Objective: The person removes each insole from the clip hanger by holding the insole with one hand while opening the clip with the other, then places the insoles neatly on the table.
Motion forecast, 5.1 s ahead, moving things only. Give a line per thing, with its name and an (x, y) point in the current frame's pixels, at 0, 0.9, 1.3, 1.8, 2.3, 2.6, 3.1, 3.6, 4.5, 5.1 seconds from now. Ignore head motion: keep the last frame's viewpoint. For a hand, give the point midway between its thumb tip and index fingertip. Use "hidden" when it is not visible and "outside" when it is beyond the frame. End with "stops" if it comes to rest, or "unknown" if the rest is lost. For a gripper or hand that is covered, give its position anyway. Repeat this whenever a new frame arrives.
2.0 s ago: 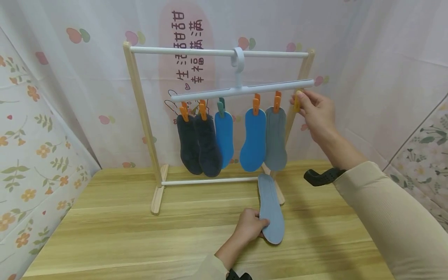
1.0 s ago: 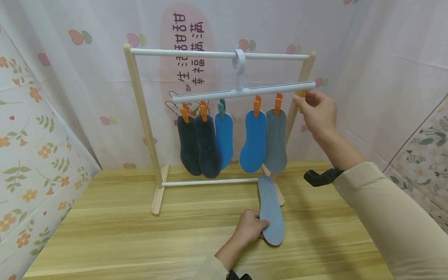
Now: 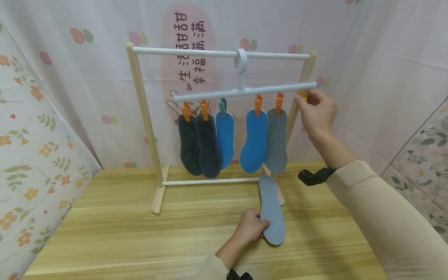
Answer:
left hand: (273, 224) (274, 225) (273, 225) (273, 226) (271, 225) (271, 223) (272, 223) (268, 217) (259, 205) (265, 202)

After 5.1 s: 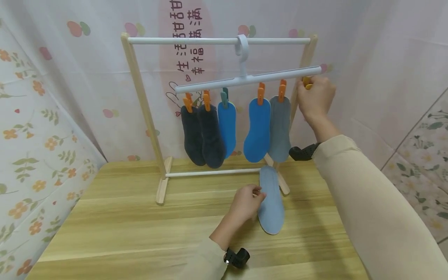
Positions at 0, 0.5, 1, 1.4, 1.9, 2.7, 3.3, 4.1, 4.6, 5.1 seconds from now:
left hand: (267, 191) (275, 172) (276, 164) (279, 161) (279, 157) (277, 155) (278, 157) (280, 162) stops
right hand: (305, 77) (304, 79) (304, 78) (304, 78) (303, 78) (303, 78) (303, 78) (303, 79) (301, 90) (304, 85)

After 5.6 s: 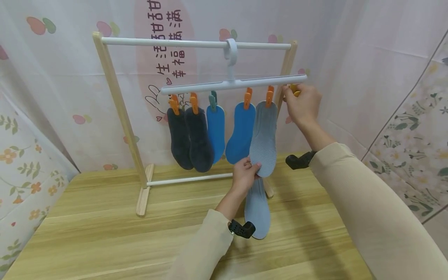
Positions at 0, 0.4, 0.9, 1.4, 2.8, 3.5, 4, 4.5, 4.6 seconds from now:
white clip hanger: (232, 84) (243, 84) stops
right hand: (288, 85) (298, 85) (298, 88) (300, 93) (287, 87) (281, 88) stops

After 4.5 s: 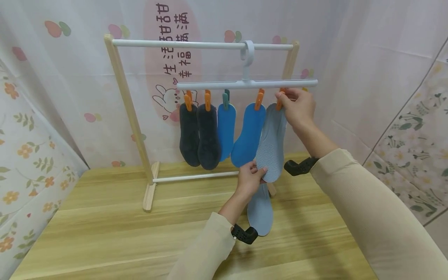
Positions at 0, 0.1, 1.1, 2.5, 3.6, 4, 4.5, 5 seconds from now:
gray insole: (272, 143) (272, 143) (269, 146) (241, 171) (233, 205) stops
left hand: (268, 166) (268, 166) (263, 170) (237, 197) (229, 225) (231, 224) stops

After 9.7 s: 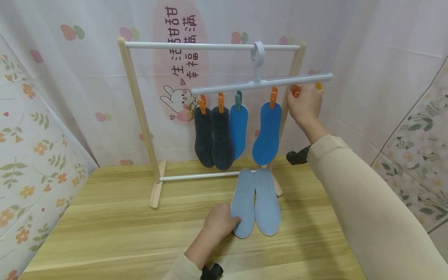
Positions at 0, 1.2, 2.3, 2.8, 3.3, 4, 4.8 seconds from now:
blue insole: (268, 134) (268, 134) (268, 134) (268, 134) (268, 134) (268, 134) (277, 137)
left hand: (238, 222) (234, 220) (240, 206) (250, 190) (253, 168) (254, 154) (268, 157)

